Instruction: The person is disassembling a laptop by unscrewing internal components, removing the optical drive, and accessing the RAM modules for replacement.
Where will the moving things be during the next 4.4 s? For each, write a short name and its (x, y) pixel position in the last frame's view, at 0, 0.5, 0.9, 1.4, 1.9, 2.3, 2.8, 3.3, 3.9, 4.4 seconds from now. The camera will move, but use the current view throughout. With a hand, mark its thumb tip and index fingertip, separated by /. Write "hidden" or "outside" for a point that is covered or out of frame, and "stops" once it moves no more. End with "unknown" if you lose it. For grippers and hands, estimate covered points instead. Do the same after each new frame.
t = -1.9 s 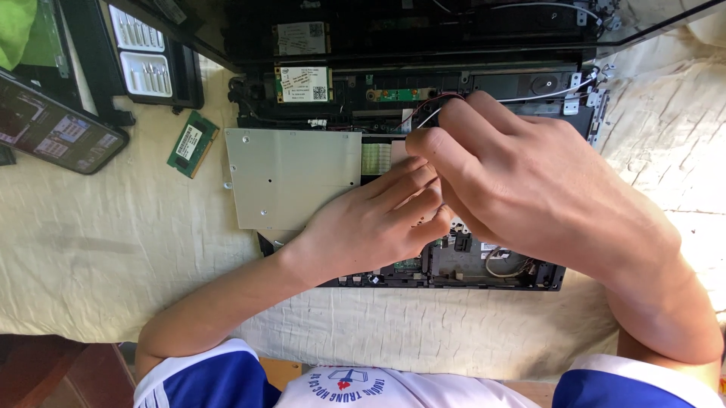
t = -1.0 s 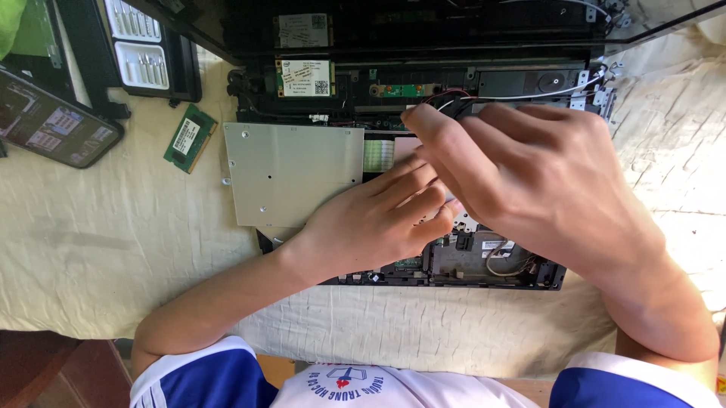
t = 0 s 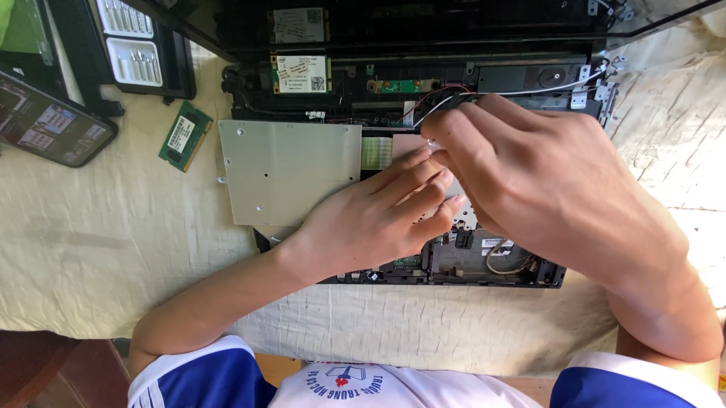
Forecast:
left hand: (448, 208)/(446, 198) (432, 210)/(458, 197) (430, 190)/(414, 157) (472, 150)/(455, 141) (454, 142)/(485, 143) (482, 165)/(472, 140) (444, 116)/(461, 142) (447, 125)/(469, 138) (409, 96)/(442, 106) (389, 140)/(436, 122)
right hand: (477, 136)/(460, 150) (438, 121)/(447, 117) (378, 212)/(445, 58) (440, 198)/(460, 135) (495, 133)/(520, 166) (514, 125)/(502, 164) (418, 127)/(506, 180) (495, 123)/(522, 176) (463, 135)/(499, 181) (442, 142)/(500, 202)

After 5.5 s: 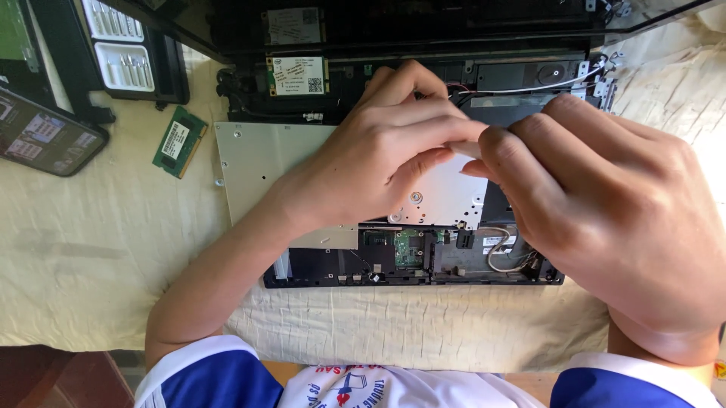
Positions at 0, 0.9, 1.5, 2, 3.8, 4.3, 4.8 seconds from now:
white precision screwdriver: (467, 148) (469, 142) (480, 149) (460, 139) (473, 145) (481, 143) hidden
left hand: (453, 139)/(490, 137) (375, 132)/(429, 129) (453, 143)/(454, 150) (424, 140)/(486, 111) unknown
right hand: (489, 126)/(514, 167) (454, 138)/(507, 189) (439, 141)/(515, 202) (495, 141)/(471, 138) (465, 155)/(466, 175) (453, 154)/(463, 136) (496, 127)/(501, 167)

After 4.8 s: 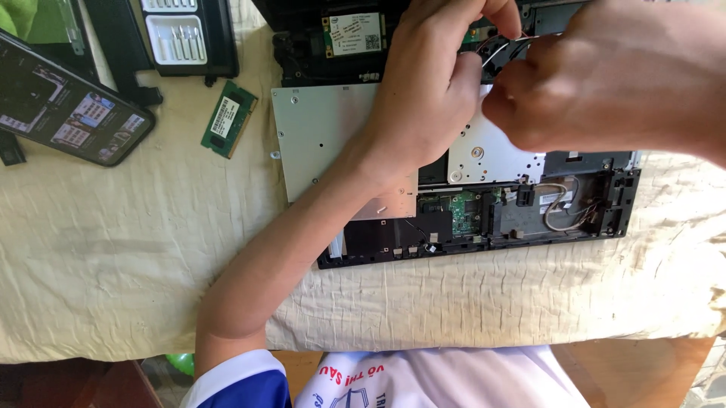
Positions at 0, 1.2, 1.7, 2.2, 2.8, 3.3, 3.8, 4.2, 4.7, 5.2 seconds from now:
silver optical drive with extended tray: (403, 145) (403, 145) (403, 145) (403, 145) (393, 139) (398, 135) (399, 132) (398, 133) (383, 118) (413, 136)
left hand: (453, 63)/(502, 38) (461, 20)/(420, 45) (455, 21)/(431, 54) (466, 83)/(518, 29) (458, 78)/(501, 30) (482, 71)/(513, 19) (495, 74)/(514, 28) (484, 81)/(500, 57) (466, 59)/(478, 57) (390, 57)/(355, 33)
right hand: (558, 49)/(568, 92) (517, 75)/(536, 95) (520, 64)/(548, 54) unknown

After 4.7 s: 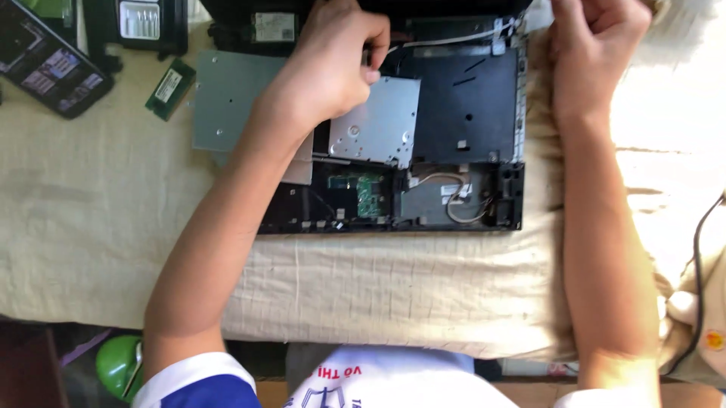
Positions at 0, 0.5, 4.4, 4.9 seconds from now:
silver optical drive with extended tray: (304, 116) (313, 119) (322, 82) (322, 83)
left hand: (369, 73)/(370, 67) (285, 48)/(263, 32) (405, 125)/(421, 101) (403, 123)/(430, 86)
right hand: outside/(566, 27) outside/(586, 5) unknown

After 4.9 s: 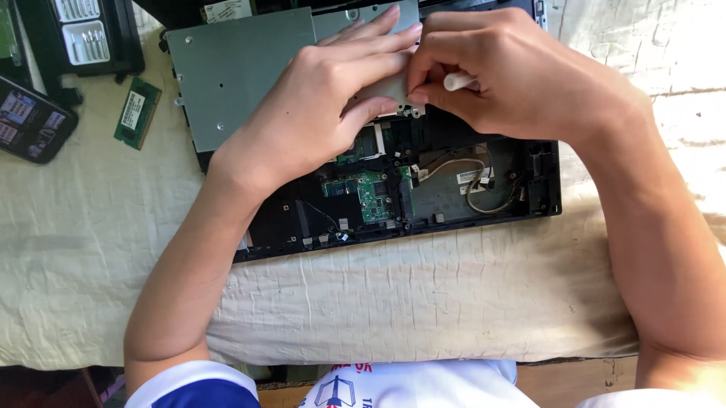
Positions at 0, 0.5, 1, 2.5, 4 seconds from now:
white precision screwdriver: (457, 82) (464, 98) (451, 103) (454, 102) hidden
left hand: (397, 108)/(423, 58) (380, 98)/(423, 8) (379, 106)/(412, 6) (377, 104)/(407, 33) (374, 103)/(406, 29)
right hand: (417, 91)/(418, 89) (425, 106)/(429, 108) (427, 103)/(419, 112) (401, 118)/(442, 109) (388, 103)/(395, 52)

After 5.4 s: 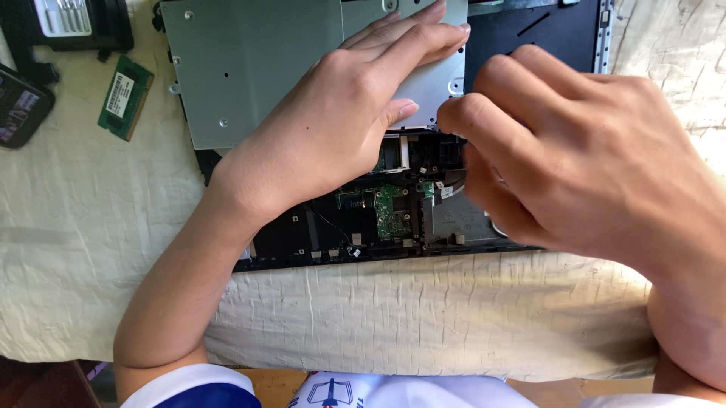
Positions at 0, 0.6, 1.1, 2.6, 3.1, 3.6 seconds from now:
silver optical drive with extended tray: (314, 70) (315, 68) (316, 69) (314, 90) stops
white precision screwdriver: hidden (483, 129) hidden hidden hidden (547, 12)
left hand: (406, 111)/(458, 37) (408, 115)/(456, 39) (408, 116)/(456, 41) (422, 128)/(443, 27) (412, 90)/(423, 69) (431, 117)/(445, 99)
right hand: (468, 129)/(475, 122) (446, 128)/(480, 103) (464, 118)/(454, 111) unknown

